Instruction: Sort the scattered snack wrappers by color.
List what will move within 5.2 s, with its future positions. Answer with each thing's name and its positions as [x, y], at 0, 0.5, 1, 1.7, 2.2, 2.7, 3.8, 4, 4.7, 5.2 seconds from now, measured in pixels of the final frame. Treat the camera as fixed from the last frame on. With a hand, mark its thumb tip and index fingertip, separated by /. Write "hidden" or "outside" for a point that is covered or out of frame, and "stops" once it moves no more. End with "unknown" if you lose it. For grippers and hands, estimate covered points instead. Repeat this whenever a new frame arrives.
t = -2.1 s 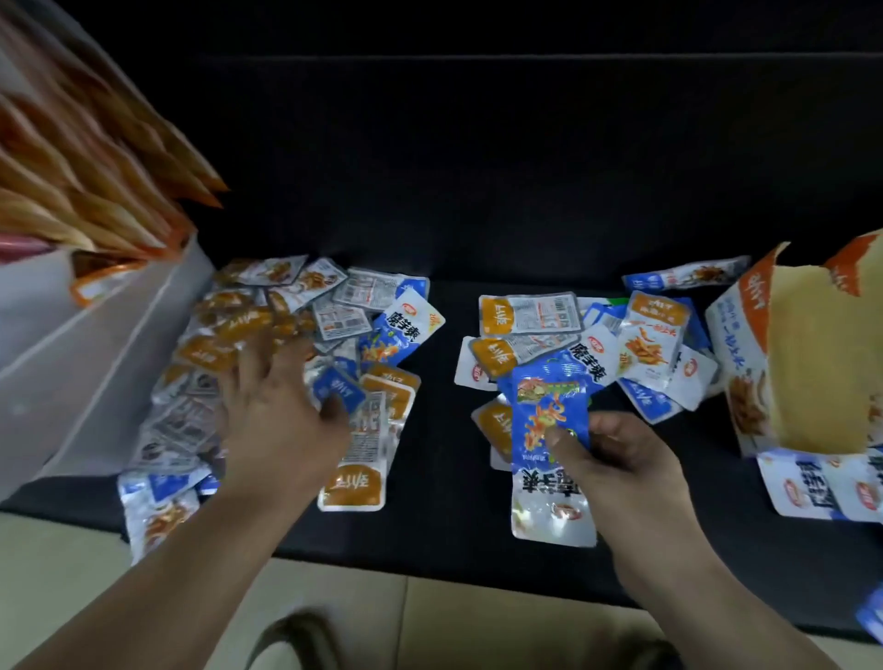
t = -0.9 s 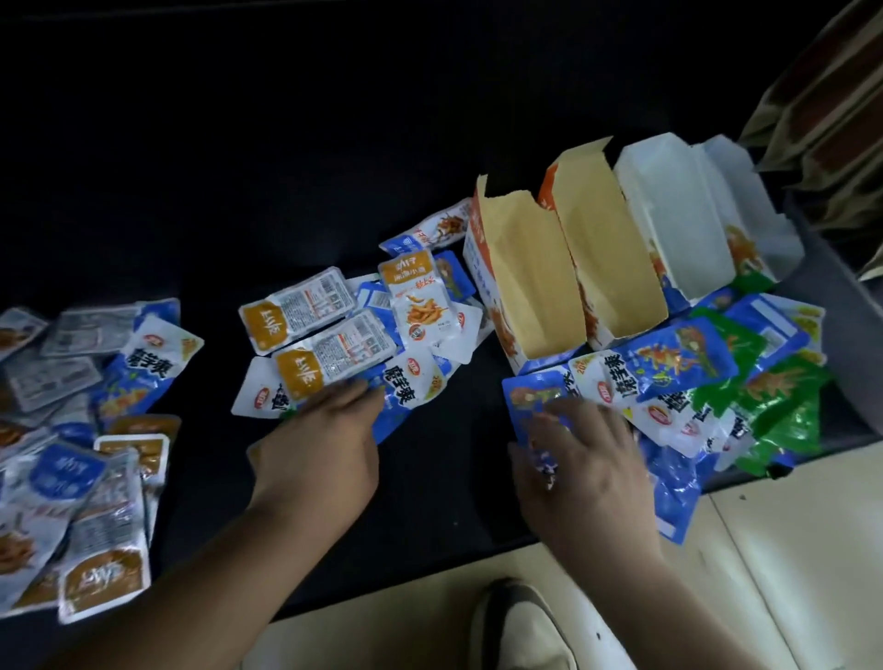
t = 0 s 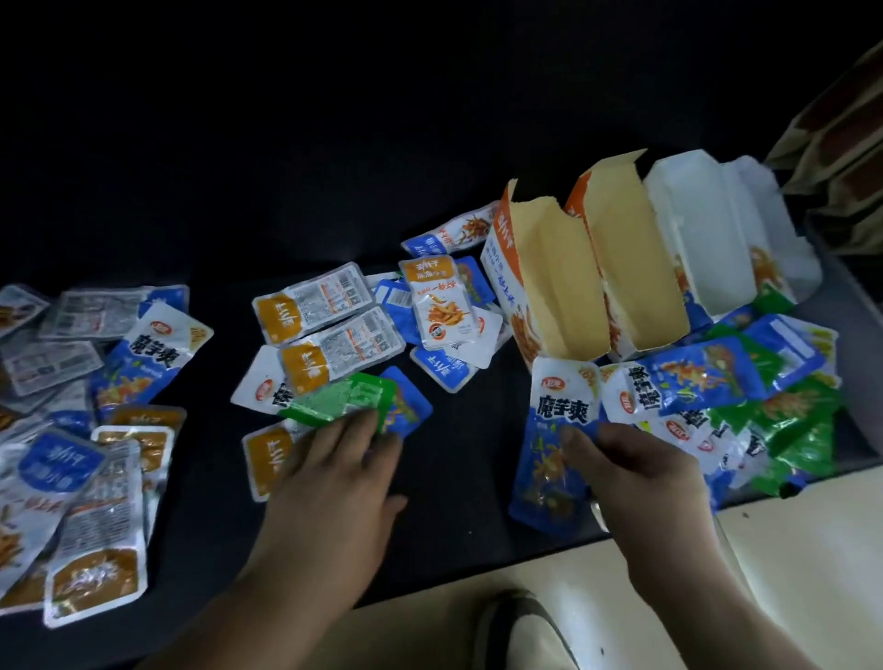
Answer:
blue konjac snack packet: [556, 445] [601, 421] [589, 470] stops
blue konjac snack packet: [397, 405] [398, 414] [404, 442] [426, 498] [601, 425] [620, 411] [627, 409] stops
orange and silver fish snack packet: [279, 456] [290, 454] [318, 439] [342, 422] [364, 413] [357, 409] [359, 489] stops
orange and silver fish snack packet: [342, 349] [342, 349] [342, 349] [342, 349] [342, 349] [342, 349] [342, 349] [342, 349] [345, 394] [355, 405]
green konjac snack packet: [315, 395] [283, 376] [256, 368] stops
orange and white fish snack packet: [439, 300] [439, 300] [439, 300] [439, 300] [439, 300] [439, 300] [426, 282] [423, 278] [412, 339] [424, 358]
blue and white fish snack packet: [451, 232] [451, 232] [451, 232] [451, 232] [451, 232] [451, 232] [397, 227] [387, 321] [382, 359] [395, 385]
left hand: [393, 537]/[386, 460] [385, 526]/[369, 444] [401, 518]/[389, 442] [435, 524]/[367, 385] [444, 537]/[423, 400] [440, 529]/[407, 372] [388, 509]/[330, 363] [386, 511]/[330, 366] [381, 519]/[343, 390] [357, 513]/[342, 438]
right hand: [566, 429]/[582, 466] [567, 462]/[574, 453] [448, 474]/[451, 439] [440, 495]/[454, 458] [637, 455]/[649, 415] [537, 482]/[539, 435] [340, 284]/[348, 240] [375, 341]/[371, 306] [366, 393]/[376, 336] [376, 332]/[371, 299]

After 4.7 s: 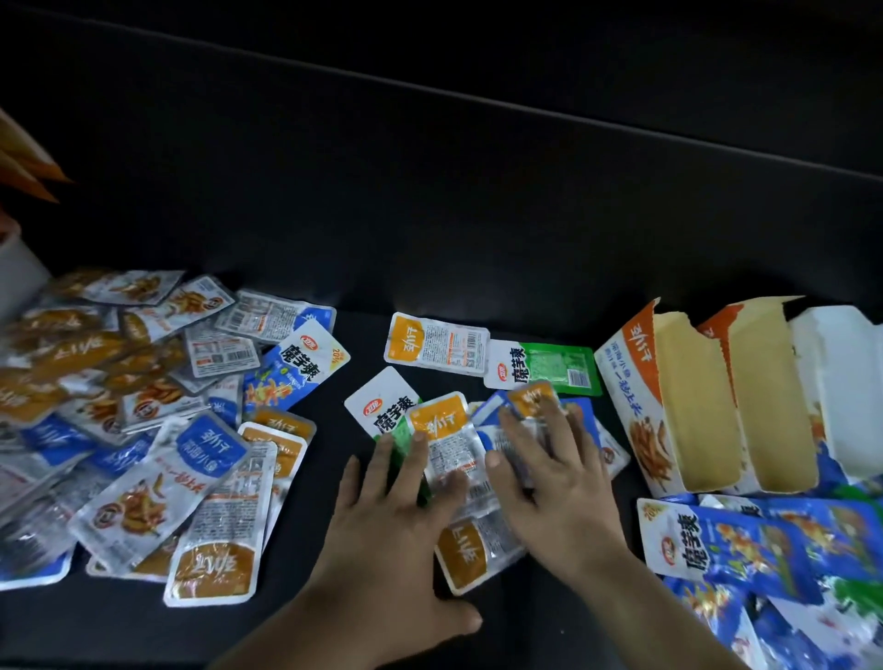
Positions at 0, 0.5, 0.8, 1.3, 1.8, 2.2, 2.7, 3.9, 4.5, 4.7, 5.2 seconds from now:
orange and silver fish snack packet: [454, 449] [456, 462] [452, 464] [396, 441] [463, 466] [428, 416] [385, 408] stops
green konjac snack packet: [542, 367] [533, 374] [528, 403] [556, 383] [598, 415] [621, 507] [654, 573] [720, 608] [761, 541] [746, 537] [713, 528]
orange and white fish snack packet: [544, 419] [543, 437] [543, 446] [571, 432] [545, 409] stops
blue and white fish snack packet: hidden hidden hidden hidden hidden hidden hidden [613, 505] [590, 530] [588, 526] [613, 537]
blue and white fish snack packet: [499, 426] [504, 454] [504, 454] [469, 496] [454, 479] [441, 466] [424, 448] stops
blue konjac snack packet: hidden hidden hidden [530, 526] [530, 526] [530, 526] [543, 523] outside hidden hidden hidden
blue konjac snack packet: hidden hidden hidden [675, 572] [675, 572] [675, 572] [687, 518] outside hidden hidden hidden
left hand: [489, 595]/[468, 450] [461, 579]/[446, 493] [447, 534]/[436, 489] [473, 563]/[447, 528] [471, 469]/[483, 450] [451, 429]/[455, 385] [524, 534]/[556, 447] [704, 588]/[704, 587] [628, 561]/[619, 527] [627, 555]/[619, 529] [657, 548]/[653, 525]
right hand: [494, 461]/[501, 403] [500, 399]/[496, 364] [546, 425]/[534, 383] [553, 391]/[578, 391] [595, 395]/[600, 423] [632, 456]/[630, 456] [664, 544]/[661, 506] [762, 626]/[837, 546] [748, 588]/[809, 548] [734, 584]/[804, 566] [710, 575]/[712, 541]

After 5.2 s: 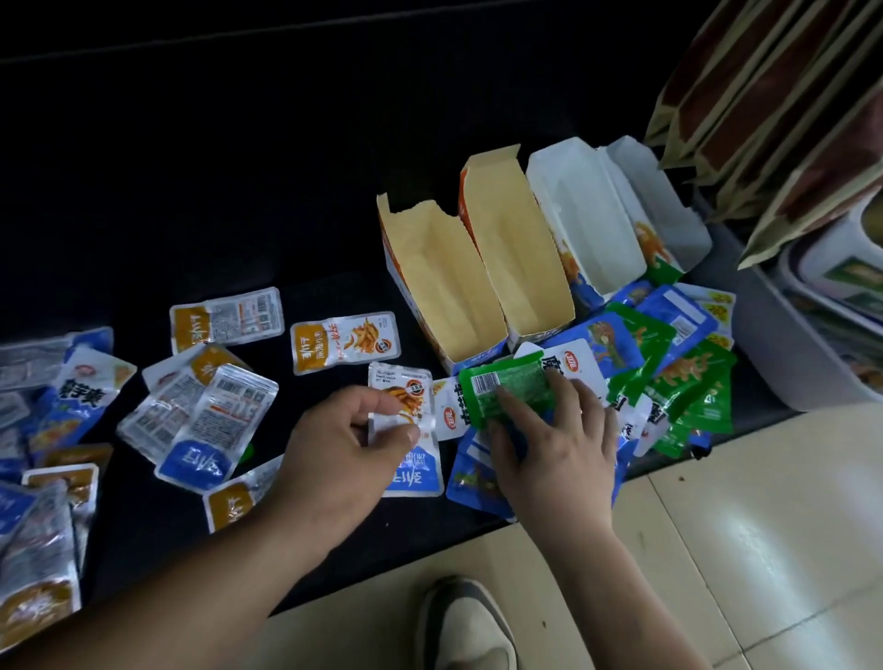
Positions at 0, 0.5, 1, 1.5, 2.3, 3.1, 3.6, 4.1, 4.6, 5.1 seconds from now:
orange and silver fish snack packet: [250, 497] [258, 498] [265, 498] [190, 516] [79, 530] [17, 518] outside outside stops
orange and silver fish snack packet: [178, 403] [178, 403] [178, 403] [178, 403] [203, 422] [146, 488] hidden hidden hidden hidden
green konjac snack packet: [172, 370] [172, 370] [172, 370] [172, 370] [172, 370] [172, 370] [172, 370] [197, 416] [207, 450] [175, 447]
orange and white fish snack packet: [345, 341] [345, 341] [345, 341] [345, 341] [345, 341] [345, 341] [345, 341] [339, 340] [324, 396] [300, 379]
blue and white fish snack packet: [404, 430] [350, 459] [210, 552] [190, 501] [125, 510] [111, 491] outside outside stops
blue and white fish snack packet: [218, 428] [218, 428] [218, 428] [218, 428] [219, 450] [151, 484] outside stops
left hand: [416, 425]/[405, 408] [343, 469]/[333, 439] [180, 559]/[164, 548] [142, 533]/[116, 503] [69, 528]/[57, 521] [42, 523]/[43, 504] outside [177, 502]/[185, 447] [212, 489]/[191, 460] [159, 463]/[140, 435]
right hand: [502, 425]/[508, 396] [379, 443]/[389, 438] [290, 509]/[271, 457] [196, 496]/[186, 495] [199, 468]/[185, 398] [95, 492]/[102, 470] [17, 494]/outside [273, 372]/[275, 346] [302, 449]/[283, 424] [271, 395]/[267, 390]

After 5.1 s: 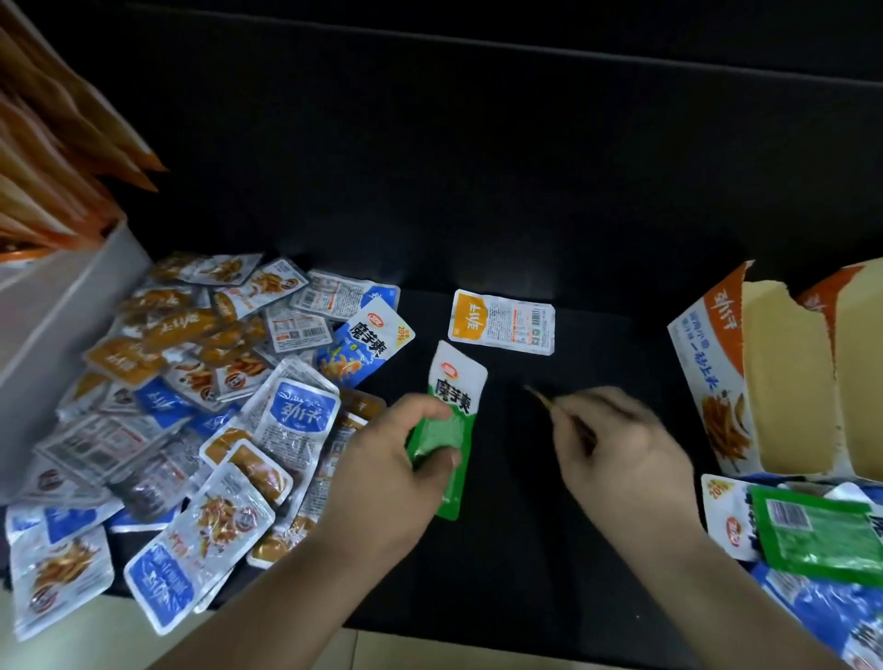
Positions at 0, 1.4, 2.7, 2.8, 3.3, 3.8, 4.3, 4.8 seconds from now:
orange and silver fish snack packet: [502, 322] [362, 339] [367, 354] stops
green konjac snack packet: [446, 430] [284, 402] [418, 473] [417, 473] [606, 529] outside outside outside
orange and white fish snack packet: [555, 407] [404, 385] [533, 464] [525, 454] [417, 425] stops
left hand: [455, 447]/[453, 414] [314, 422]/[298, 425] [422, 482]/[404, 474] [417, 482]/[402, 474] [578, 540]/[556, 461] [797, 598]/[794, 540] [785, 636]/[801, 519] [778, 650]/[791, 557]
right hand: [560, 422]/[557, 415] [363, 389]/[389, 336] [532, 449]/[551, 428] [523, 438]/[538, 416] [580, 505]/[632, 416] outside [774, 637]/[850, 548] [810, 612]/outside

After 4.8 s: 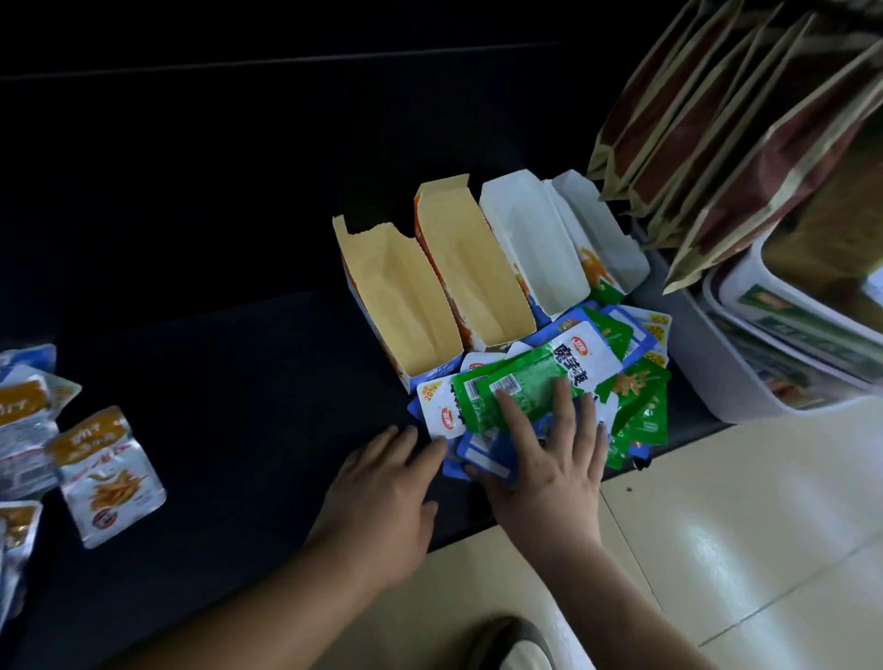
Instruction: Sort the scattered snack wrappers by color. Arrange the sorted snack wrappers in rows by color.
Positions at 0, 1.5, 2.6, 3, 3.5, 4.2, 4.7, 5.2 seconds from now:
green konjac snack packet: [541, 378] [371, 433] hidden hidden hidden hidden hidden hidden
orange and white fish snack packet: [106, 475] [83, 469] [64, 449] [64, 449] [64, 449] [64, 449] [52, 451] outside
left hand: [437, 512]/[443, 437] [133, 578]/[121, 511] outside outside outside outside outside outside
right hand: [470, 469]/[508, 397] [151, 507]/[136, 468] outside outside outside outside outside outside

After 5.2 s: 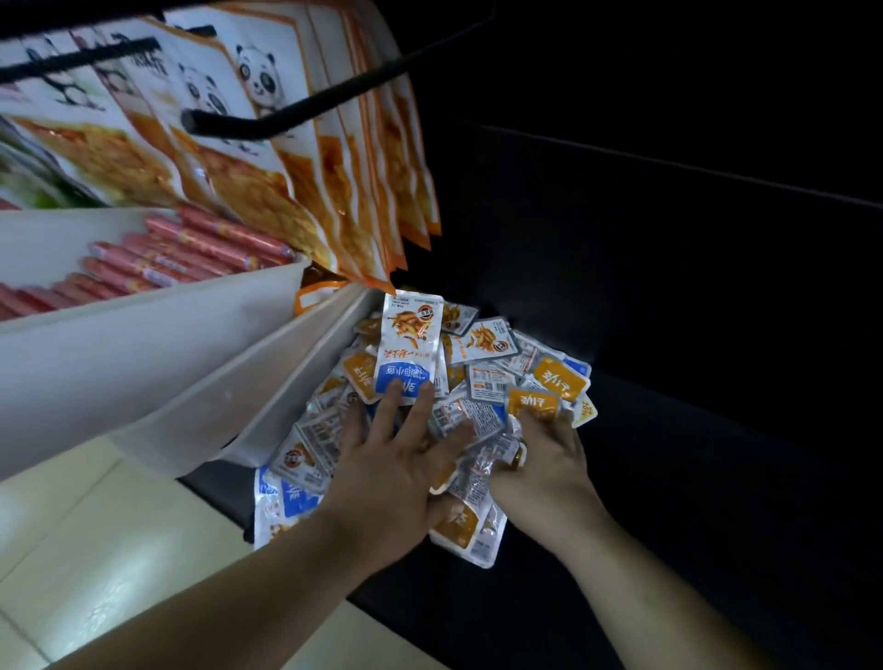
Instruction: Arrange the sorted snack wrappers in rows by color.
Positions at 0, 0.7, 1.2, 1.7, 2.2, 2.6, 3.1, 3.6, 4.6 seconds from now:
blue and white fish snack packet: [408, 344] [433, 346] [451, 398] hidden hidden hidden hidden hidden hidden
blue and white fish snack packet: hidden hidden hidden [554, 441] [613, 449] [655, 456] [707, 458] [764, 476] [768, 479]
orange and white fish snack packet: hidden hidden [452, 346] [474, 371] [483, 374] [483, 374] [500, 387] [697, 407] [642, 427]
left hand: [452, 511]/[456, 431] [468, 486]/[473, 417] [473, 472]/[463, 410] [442, 372]/[455, 364] [535, 426]/[535, 417] [620, 446]/[659, 462] [531, 503]/[532, 477] [700, 453]/[707, 438] [582, 491]/[551, 457]
right hand: [493, 460]/[512, 396] [522, 470]/[550, 400] [510, 454]/[535, 391] [535, 444]/[557, 379] [591, 446]/[615, 461] [615, 501]/[641, 489] [660, 512]/[674, 462] [715, 521]/[731, 482] [615, 486]/[621, 438]

